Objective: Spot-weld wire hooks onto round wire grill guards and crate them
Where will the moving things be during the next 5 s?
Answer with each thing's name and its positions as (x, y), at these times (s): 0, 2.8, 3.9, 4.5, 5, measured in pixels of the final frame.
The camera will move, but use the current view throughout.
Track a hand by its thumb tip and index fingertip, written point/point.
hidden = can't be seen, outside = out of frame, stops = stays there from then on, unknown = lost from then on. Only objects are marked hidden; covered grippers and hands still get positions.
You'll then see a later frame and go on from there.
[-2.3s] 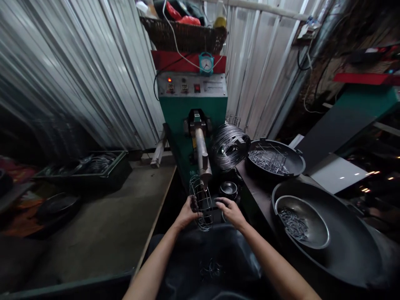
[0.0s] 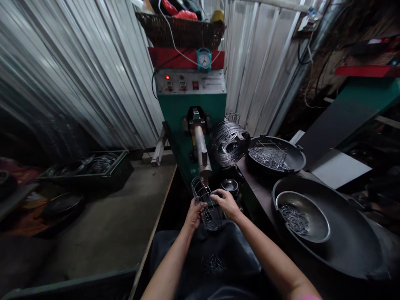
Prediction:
left hand: (205, 203)/(200, 197) (200, 185)/(200, 192) (203, 206)/(199, 196) (207, 206)/(201, 194) (206, 205)/(200, 194)

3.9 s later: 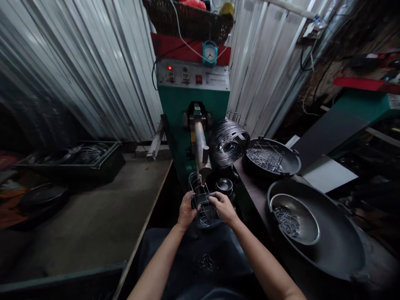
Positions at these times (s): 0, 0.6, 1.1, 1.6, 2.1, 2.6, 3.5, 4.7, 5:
left hand: (198, 204)/(195, 194) (202, 205)/(196, 193) (201, 204)/(196, 192) (202, 203)/(195, 190) (203, 204)/(196, 192) (202, 204)/(195, 194) (201, 196)/(195, 191) (197, 195)/(197, 194) (196, 195)/(196, 193)

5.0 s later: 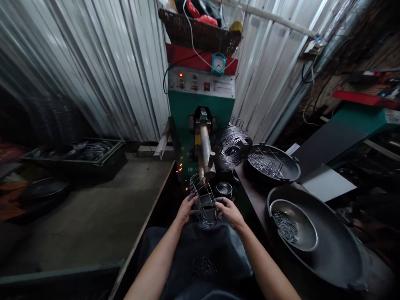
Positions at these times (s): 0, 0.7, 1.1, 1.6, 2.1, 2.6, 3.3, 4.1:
left hand: (197, 195)/(197, 193) (196, 193)/(198, 198) (196, 211)/(201, 198) (197, 210)/(200, 196) (200, 212)/(199, 197) (202, 209)/(200, 194) stops
right hand: (214, 203)/(213, 202) (211, 197)/(209, 197) (216, 210)/(215, 210) (214, 200)/(213, 201) (213, 202)/(212, 202) (210, 191)/(209, 193) (213, 199)/(212, 198) (217, 208)/(216, 209)

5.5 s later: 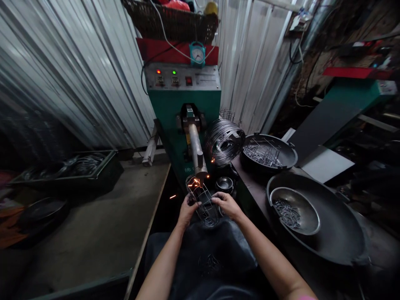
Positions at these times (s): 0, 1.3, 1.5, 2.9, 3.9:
left hand: (199, 202)/(193, 193) (198, 200)/(194, 198) (198, 200)/(195, 197) (197, 199)/(197, 200) (193, 198)/(196, 205)
right hand: (211, 199)/(211, 201) (223, 211)/(221, 211) (226, 209)/(224, 210) stops

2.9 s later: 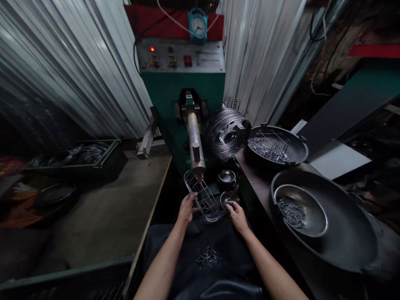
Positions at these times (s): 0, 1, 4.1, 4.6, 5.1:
left hand: (196, 194)/(196, 195) (192, 193)/(196, 199) outside unknown

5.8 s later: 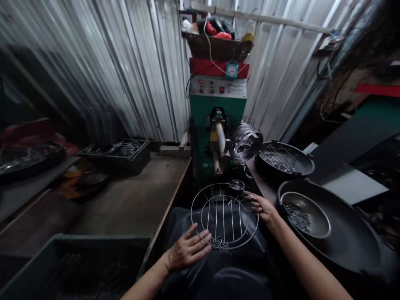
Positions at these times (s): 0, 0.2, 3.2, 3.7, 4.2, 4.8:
round wire grill with parallel bars: (224, 217) (234, 227) (244, 220) (245, 220) (244, 222) (245, 211)
large thin wire ring: hidden hidden (279, 200) (264, 212) (244, 228) (246, 211)
left hand: (201, 254)/(208, 251) (194, 231)/(197, 227) (223, 205)/(221, 202) (225, 207)/(222, 202) (215, 200)/(224, 204) (219, 198)/(224, 198)
right hand: (248, 197)/(249, 194) (256, 204)/(255, 201) (309, 203)/(309, 205) unknown

